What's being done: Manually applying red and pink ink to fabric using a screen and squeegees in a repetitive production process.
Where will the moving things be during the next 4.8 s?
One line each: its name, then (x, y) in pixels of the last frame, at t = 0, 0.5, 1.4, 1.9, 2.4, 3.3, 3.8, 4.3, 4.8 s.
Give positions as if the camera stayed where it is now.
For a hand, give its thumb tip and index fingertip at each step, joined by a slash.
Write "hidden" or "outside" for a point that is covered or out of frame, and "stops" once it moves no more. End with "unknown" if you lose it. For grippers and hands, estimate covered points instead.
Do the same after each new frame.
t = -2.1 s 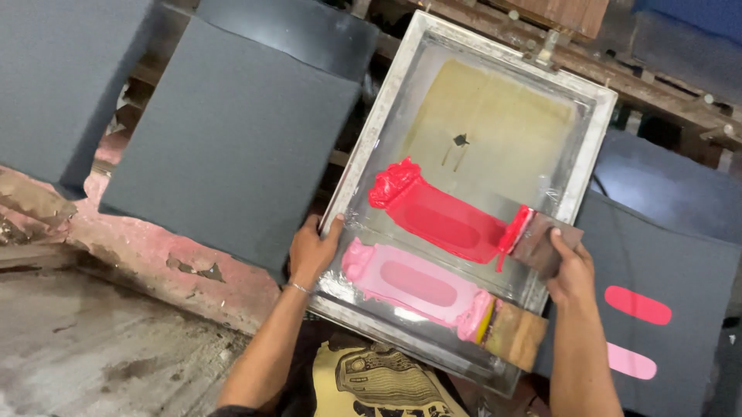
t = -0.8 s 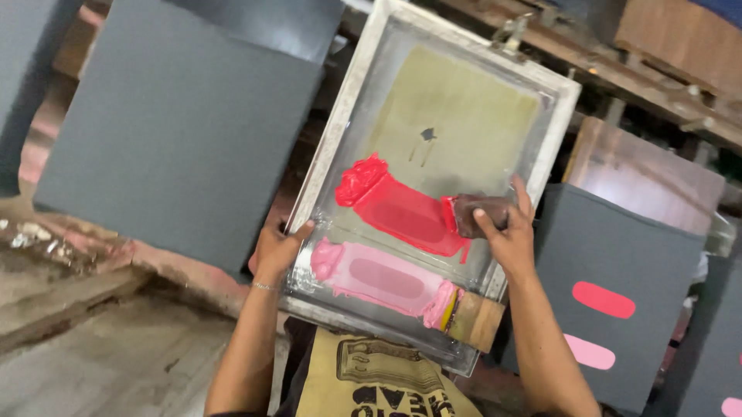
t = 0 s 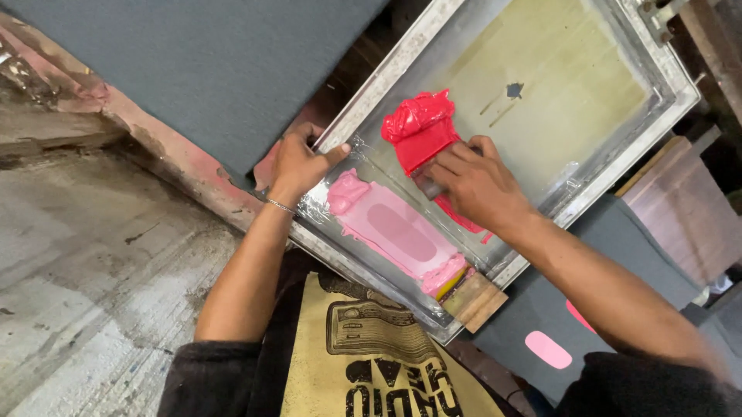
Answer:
metal-framed printing screen: (481, 133) (484, 137) (491, 139) (480, 149) (481, 148) (479, 151) (472, 156) stops
dark brown squeegee with red ink: (438, 171) (506, 228) (475, 204) (522, 226) (526, 241) stops
light wooden squeegee with yellow blade: (472, 299) (472, 299) (472, 299) (472, 299) (472, 299) (449, 278) (368, 234) (432, 278) (369, 241)
right hand: (444, 172)/(432, 175) (511, 232)/(497, 230) (480, 206)/(474, 207) (518, 231)/(521, 223) (533, 239)/(560, 247) (445, 280)/(460, 273) (373, 231)/(370, 232) (458, 292)/(424, 277) (385, 242)/(367, 242)

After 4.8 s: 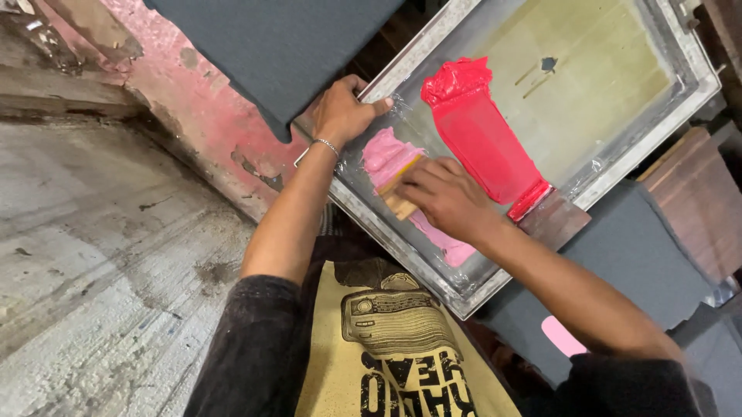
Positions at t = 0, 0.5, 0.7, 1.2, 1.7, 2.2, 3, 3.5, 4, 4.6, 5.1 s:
metal-framed printing screen: (512, 115) (514, 115) (516, 115) (521, 119) (536, 128) (526, 121) (517, 110) (519, 112) (516, 108) (522, 109) (506, 106)
light wooden squeegee with yellow blade: (406, 191) (434, 214) (458, 234) (503, 254) (499, 266) (499, 266) (499, 263) (505, 255) (494, 249) (418, 184) (398, 179)
left hand: (391, 103)/(368, 98) (392, 105)/(369, 100) (392, 104)/(369, 101) (391, 101)/(369, 94) (421, 96)/(376, 95) (394, 91)/(369, 105) (379, 90)/(353, 98) (384, 96)/(357, 87) (384, 96)/(370, 94) (391, 101)/(373, 95) (391, 100)/(373, 94)
right hand: (421, 194)/(404, 192) (455, 220)/(434, 213) (481, 247)/(455, 234) (500, 262)/(510, 256) (509, 259)/(510, 256) (510, 267)/(508, 262) (505, 263)/(508, 257) (499, 254)/(508, 259) (486, 249)/(498, 262) (420, 194)/(424, 183) (408, 185)/(400, 183)

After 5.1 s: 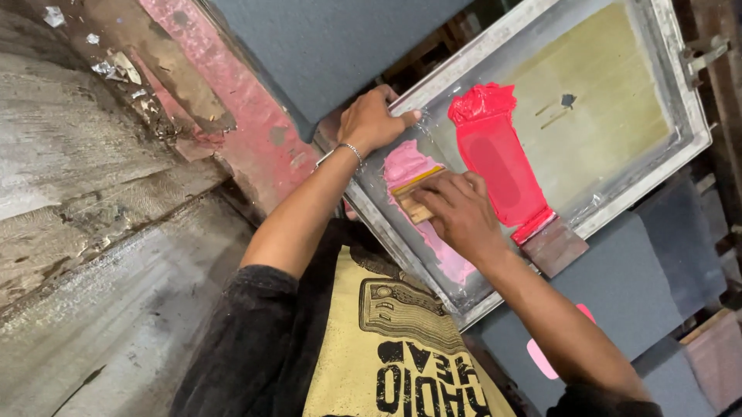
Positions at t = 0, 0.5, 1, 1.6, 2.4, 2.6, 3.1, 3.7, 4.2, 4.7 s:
metal-framed printing screen: (526, 137) (531, 138) (535, 138) (535, 144) (527, 147) (533, 142) (524, 143) (543, 143) (543, 136) (544, 133)
dark brown squeegee with red ink: (552, 244) (552, 244) (552, 244) (552, 244) (552, 244) (552, 244) (552, 244) (498, 134) (514, 186) (513, 155)
light wooden squeegee with yellow blade: (420, 195) (465, 249) (428, 196) (449, 225) (496, 280) (491, 291) stops
right hand: (424, 200)/(417, 198) (488, 264)/(461, 248) (437, 197)/(427, 195) (455, 223)/(449, 224) (490, 281)/(500, 283) (496, 284)/(503, 294) (555, 264)/(573, 275) (512, 144)/(494, 130) (527, 188)/(512, 183) (527, 162)/(511, 152)

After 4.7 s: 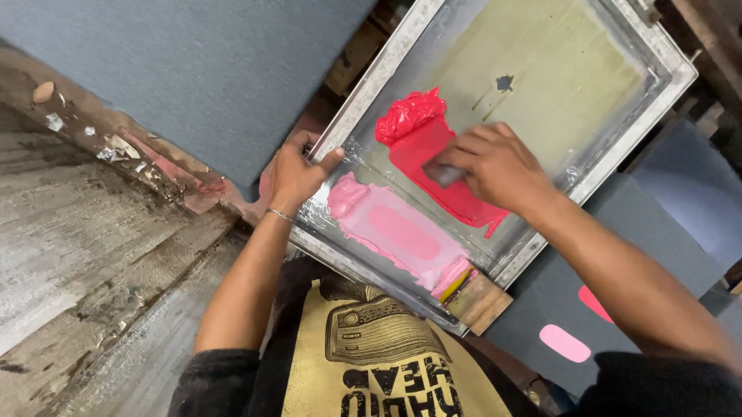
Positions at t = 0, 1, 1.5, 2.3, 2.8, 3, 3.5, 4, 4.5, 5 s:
metal-framed printing screen: (482, 134) (484, 148) (483, 153) (482, 152) (474, 130) (476, 135) (479, 124) stops
dark brown squeegee with red ink: (450, 169) (520, 220) (547, 221) (544, 218) (536, 202) (539, 199) (411, 143) (428, 171) (498, 211) (425, 154)
left hand: (341, 157)/(325, 151) (345, 154)/(326, 149) (338, 145)/(320, 148) (341, 150)/(313, 143) (333, 146)/(309, 140) (328, 151)/(310, 141) (333, 155)/(314, 146) stops
right hand: (469, 171)/(447, 166) (519, 228)/(527, 215) (556, 209)/(569, 201) (550, 211)/(563, 204) (540, 194)/(551, 193) (536, 193)/(549, 198) (432, 148)/(407, 140) (442, 165)/(427, 168) (513, 213)/(492, 211) (437, 150)/(422, 151)

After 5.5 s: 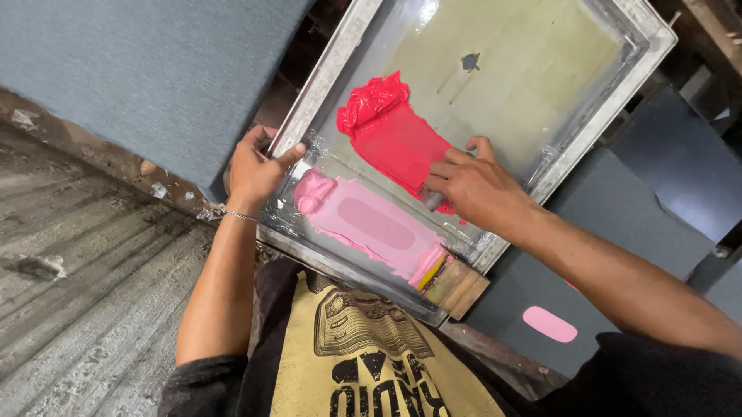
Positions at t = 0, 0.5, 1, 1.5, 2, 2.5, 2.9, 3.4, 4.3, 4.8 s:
metal-framed printing screen: (450, 116) (452, 128) (442, 135) (442, 129) (446, 135) (451, 124) (446, 119) (442, 123) (432, 141) (422, 136)
dark brown squeegee with red ink: (444, 189) (489, 205) (517, 209) (522, 206) (528, 208) (517, 198) (505, 206) stops
light wooden squeegee with yellow blade: (456, 286) (456, 286) (456, 286) (456, 286) (456, 286) (456, 286) (456, 286) (456, 286) (343, 228) (371, 236)
right hand: (451, 187)/(437, 190) (494, 207)/(491, 197) (522, 192)/(536, 182) (530, 194)/(544, 184) (531, 195)/(548, 187) (519, 191)/(533, 180) (509, 197)/(527, 194) (514, 219)/(545, 226) (354, 234)/(341, 231) (385, 248)/(360, 242)

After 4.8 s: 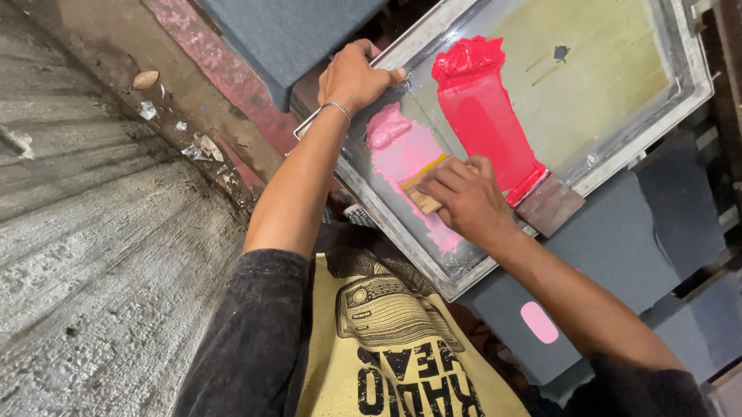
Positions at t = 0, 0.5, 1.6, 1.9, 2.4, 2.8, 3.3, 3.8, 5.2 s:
metal-framed printing screen: (518, 98) (525, 97) (530, 101) (529, 105) (529, 112) (537, 105) (525, 95) (534, 88) (534, 85)
light wooden squeegee with yellow blade: (429, 188) (472, 241) (454, 223) (479, 235) (479, 249) (485, 260) (476, 246) (473, 236) (418, 165)
left hand: (404, 74)/(377, 58) (403, 72)/(375, 66) (404, 71)/(378, 68) (401, 72)/(378, 62) (398, 61)/(364, 69) (405, 60)/(371, 64) (390, 58)/(361, 70) (389, 55)/(350, 60) (394, 67)/(376, 59)
right hand: (443, 201)/(424, 187) (474, 249)/(464, 240) (473, 241)/(453, 227) (480, 245)/(488, 233) (503, 243)/(502, 240) (505, 258)/(503, 257) (497, 244)/(494, 241) (496, 239)/(493, 236) (417, 169)/(416, 171)

